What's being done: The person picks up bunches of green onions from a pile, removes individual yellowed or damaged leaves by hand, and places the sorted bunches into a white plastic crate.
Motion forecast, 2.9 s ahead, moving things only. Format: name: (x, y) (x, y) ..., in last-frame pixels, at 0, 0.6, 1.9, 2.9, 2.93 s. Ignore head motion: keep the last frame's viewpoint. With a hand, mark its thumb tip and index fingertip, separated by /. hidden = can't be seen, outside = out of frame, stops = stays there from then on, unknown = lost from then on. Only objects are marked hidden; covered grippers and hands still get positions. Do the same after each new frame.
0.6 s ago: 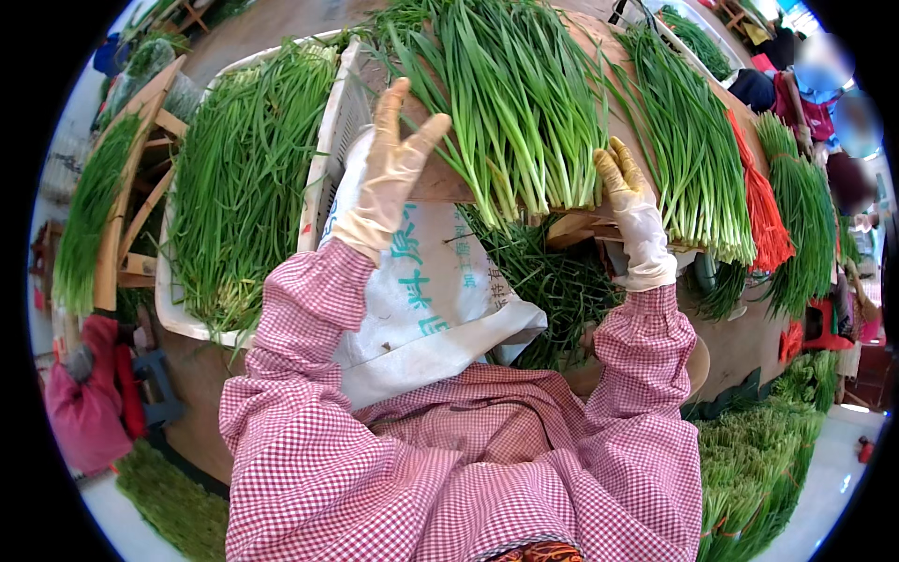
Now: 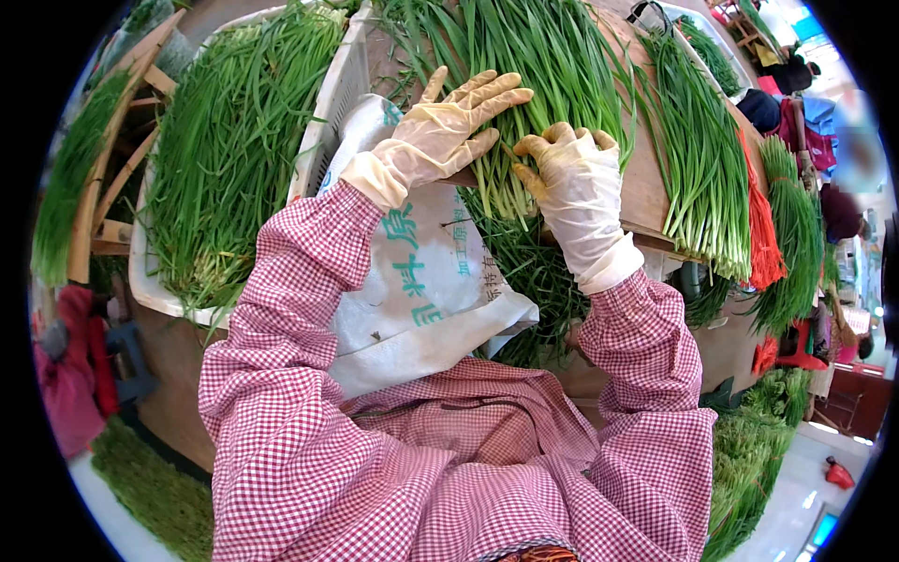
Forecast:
long thin green onion leaf: hidden hidden (490, 303) (547, 392) (547, 392)
left hand: (498, 134)/(526, 98) (501, 141)/(526, 104) (502, 140)/(527, 100) (510, 154)/(537, 98) (513, 156)/(539, 100)
right hand: (521, 169)/(526, 151) (538, 210)/(540, 200) (521, 187)/(504, 162) (522, 233)/(517, 229) (518, 228)/(508, 226)

